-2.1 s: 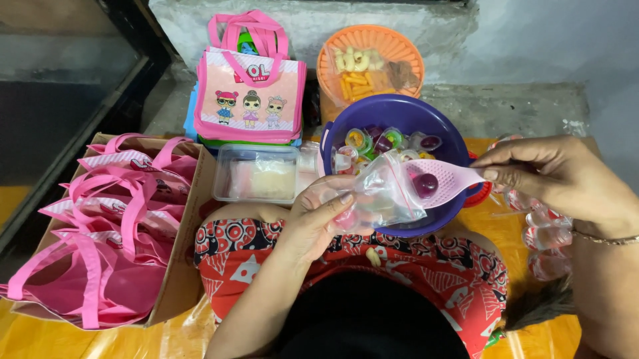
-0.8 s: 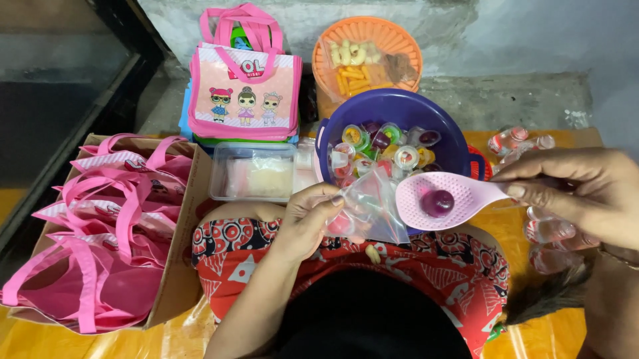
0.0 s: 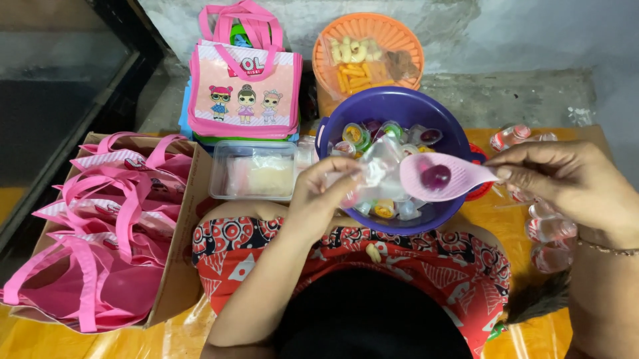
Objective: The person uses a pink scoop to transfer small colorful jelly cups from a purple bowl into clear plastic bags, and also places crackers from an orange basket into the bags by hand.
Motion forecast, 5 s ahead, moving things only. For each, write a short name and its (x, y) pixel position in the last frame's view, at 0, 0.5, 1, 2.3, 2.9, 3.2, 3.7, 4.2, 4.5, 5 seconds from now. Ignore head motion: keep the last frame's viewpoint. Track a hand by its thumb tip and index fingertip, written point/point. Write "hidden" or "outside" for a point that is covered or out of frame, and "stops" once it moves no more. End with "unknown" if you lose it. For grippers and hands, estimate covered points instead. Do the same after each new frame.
pink plastic scoop: (447, 176) (469, 180) (461, 186) (449, 188) (446, 190) (448, 189) (453, 184) (447, 174) (442, 175) (430, 163)
clear zip plastic bag: (376, 175) (395, 188) (371, 185) (363, 184) (368, 182) (371, 179) (381, 173) (402, 174) (414, 194) (410, 191)
purple jelly cup: (435, 177) (456, 180) (449, 186) (434, 189) (432, 191) (433, 190) (440, 185) (430, 176) (419, 174) (415, 167)
left hand: (361, 178)/(364, 171) (379, 180)/(385, 180) (361, 182)/(386, 159) (371, 182)/(374, 175) (369, 176)/(362, 166) (375, 166)/(383, 154) (390, 178)/(373, 161) (395, 178)/(414, 150) (403, 176)/(413, 128) (399, 168)/(405, 146)
right hand: (502, 177)/(490, 159) (519, 186)/(507, 172) (510, 191)/(495, 181) (499, 191)/(484, 177) (497, 194)/(482, 182) (494, 192)/(481, 181) (510, 185)/(495, 170) (496, 175)/(483, 167) (483, 176)/(471, 169) (465, 165)/(468, 177)

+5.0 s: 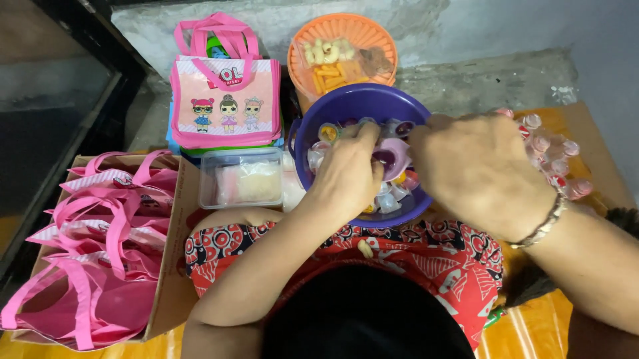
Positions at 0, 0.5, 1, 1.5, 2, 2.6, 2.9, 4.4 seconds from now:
pink plastic scoop: (397, 155) (369, 154) (372, 126) (334, 120) (386, 98) (363, 168) (357, 166) (324, 178)
clear zip plastic bag: (384, 183) (368, 183) (334, 165) (349, 163) (369, 172) (359, 168) (348, 166) (362, 205)
purple jelly cup: (383, 160) (360, 166) (335, 158) (350, 167) (369, 178) (350, 181) (340, 182) hidden
left hand: (371, 162)/(375, 140) (348, 163)/(358, 163) (317, 148)/(326, 129) (351, 137)/(348, 127) (366, 218)/(377, 186) (363, 209)/(368, 183) (366, 206)/(369, 180) (348, 215)/(349, 202)
right hand: (429, 153)/(436, 165) (400, 151)/(406, 164) (409, 143)/(413, 118) (341, 158)/(342, 142) (385, 145)/(389, 145) (382, 181)/(374, 167) (365, 183)/(365, 181) (363, 181)/(366, 180)

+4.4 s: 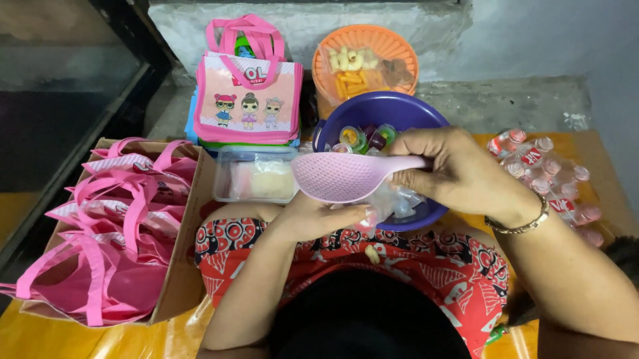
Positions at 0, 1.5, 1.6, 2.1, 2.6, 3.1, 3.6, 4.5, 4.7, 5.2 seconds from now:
pink plastic scoop: (351, 175) (447, 142) (449, 139) (443, 149) (436, 165) (435, 178) (435, 167) (413, 192) (410, 193) (397, 202)
clear zip plastic bag: (384, 204) (350, 158) (348, 161) (322, 174) (306, 178) (306, 182) (316, 185) (324, 194) (321, 195) (318, 198)
purple jelly cup: hidden (329, 176) (327, 177) (308, 188) (293, 189) (293, 192) (301, 192) (309, 201) (306, 201) (302, 205)
orange jelly cup: (409, 181) (409, 181) (409, 181) (409, 181) (422, 191) (425, 202) (395, 210) stops
left hand: (368, 214)/(369, 202) (354, 187)/(352, 167) (353, 190)/(353, 168) (323, 209)/(326, 178) (305, 201)/(310, 177) (307, 207)/(307, 178) (313, 202)/(317, 182) (323, 213)/(325, 193) (320, 213)/(321, 193) (317, 213)/(319, 190)
right hand: (389, 181)/(392, 179) (487, 147)/(483, 138) (488, 147)/(484, 137) (480, 150)/(475, 145) (475, 153)/(463, 147) (470, 157)/(456, 161) (479, 160)/(464, 153) (454, 198)/(439, 189) (439, 216)/(433, 194) (402, 208)/(398, 203)

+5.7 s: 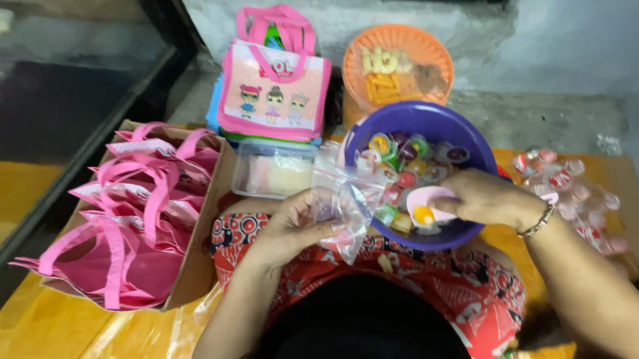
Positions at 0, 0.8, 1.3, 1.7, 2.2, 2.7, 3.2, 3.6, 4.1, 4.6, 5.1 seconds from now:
pink plastic scoop: (433, 201) (477, 154) (479, 164) (479, 166) (491, 170) (485, 170) (498, 168) (489, 169) (493, 171) (503, 173) (509, 144)
clear zip plastic bag: (345, 206) (389, 177) (403, 169) (407, 164) (423, 172) (415, 172) (428, 178) (419, 177) (423, 184) (436, 183) (423, 188)
purple jelly cup: (326, 211) (371, 183) (383, 177) (386, 173) (402, 177) (394, 178) (401, 182) (395, 176) hidden hidden hidden
orange jelly cup: (423, 215) (455, 173) (458, 182) (458, 185) (468, 191) (463, 190) (475, 188) (468, 189) (470, 191) (478, 193) (479, 164)
left hand: (341, 229)/(339, 205) (388, 202)/(389, 175) (398, 200)/(403, 169) (396, 195)/(402, 162) (413, 203)/(418, 166) (404, 196)/(409, 162) (403, 205)/(414, 175) (394, 198)/(414, 160) (396, 194)/(418, 150) (411, 188)/(444, 168) (411, 165)/(429, 174)
right hand: (432, 204)/(455, 208) (467, 167)/(476, 165) (470, 178)/(483, 183) (472, 179)/(478, 178) (483, 184)/(486, 175) (476, 183)/(481, 181) (490, 181)/(499, 186) (476, 182)/(485, 185) (484, 181)/(487, 182) (492, 184)/(501, 178) (497, 156)/(525, 168)

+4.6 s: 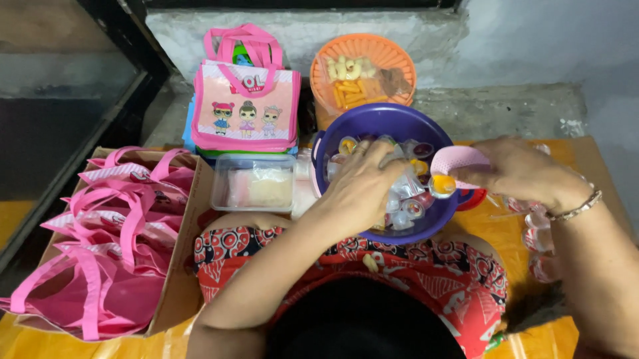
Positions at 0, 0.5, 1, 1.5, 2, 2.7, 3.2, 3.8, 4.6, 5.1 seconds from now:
pink plastic scoop: (462, 164) (464, 136) (451, 128) (457, 134) (438, 114) (415, 131) (410, 134) (416, 134) (403, 131) (412, 135)
clear zip plastic bag: (401, 179) (392, 185) (392, 184) (391, 182) (394, 182) (388, 181) (389, 182) (392, 183) (396, 182) (391, 191)
orange jelly cup: (442, 184) (440, 157) (427, 146) (433, 151) (415, 128) (396, 145) (395, 154) hidden hidden hidden
left hand: (379, 186)/(407, 164) (378, 165)/(396, 171) (378, 161)/(390, 162) (373, 164)/(394, 154) (385, 167)/(389, 172) (389, 164)/(377, 161) (386, 163)/(379, 170) (388, 170)/(381, 174) (397, 191)/(391, 186) (396, 177)/(405, 167)
right hand: (452, 175)/(462, 169) (455, 148)/(482, 157) (439, 139)/(451, 144) (447, 144)/(471, 156) (429, 123)/(436, 133) (411, 146)/(422, 150) (409, 157)/(433, 140) (398, 164)/(419, 135) (395, 164)/(406, 135) (405, 170)/(411, 145)

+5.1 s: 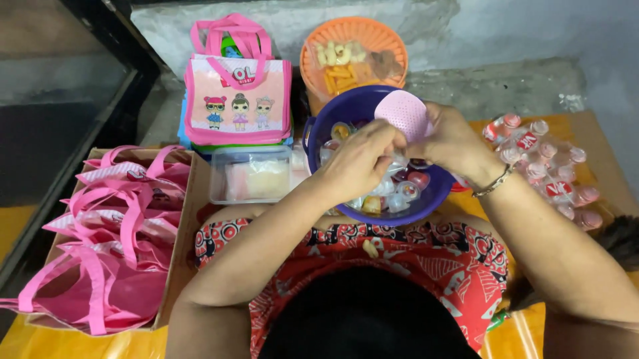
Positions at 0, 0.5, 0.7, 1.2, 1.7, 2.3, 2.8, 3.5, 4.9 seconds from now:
pink plastic scoop: (404, 117) (401, 115) (402, 115) (424, 106) (422, 141) (431, 158) (430, 183) (432, 171) (436, 196)
clear zip plastic bag: (385, 175) (370, 173) (371, 173) (387, 177) (373, 176) (372, 189) (371, 197) (363, 189) (360, 208)
purple jelly cup: hidden hidden hidden (376, 183) (355, 184) (356, 193) (356, 197) (345, 192) (346, 214)
orange jelly cup: hidden (376, 161) (375, 162) (403, 171) (385, 178) (383, 194) (383, 202) (371, 195) (373, 217)
left hand: (389, 160)/(398, 149) (376, 161)/(372, 147) (373, 152)/(372, 143) (400, 209)/(397, 183) (371, 208)/(363, 158) (366, 220)/(364, 200) (368, 220)/(362, 198) (364, 216)/(358, 193) (378, 238)/(363, 209)
right hand: (399, 152)/(405, 127) (397, 148)/(398, 127) (386, 151)/(393, 130) (392, 146)/(409, 123) (385, 177)/(404, 149) (397, 180)/(419, 172) (401, 207)/(424, 196) (393, 191)/(418, 180) (390, 206)/(395, 206)

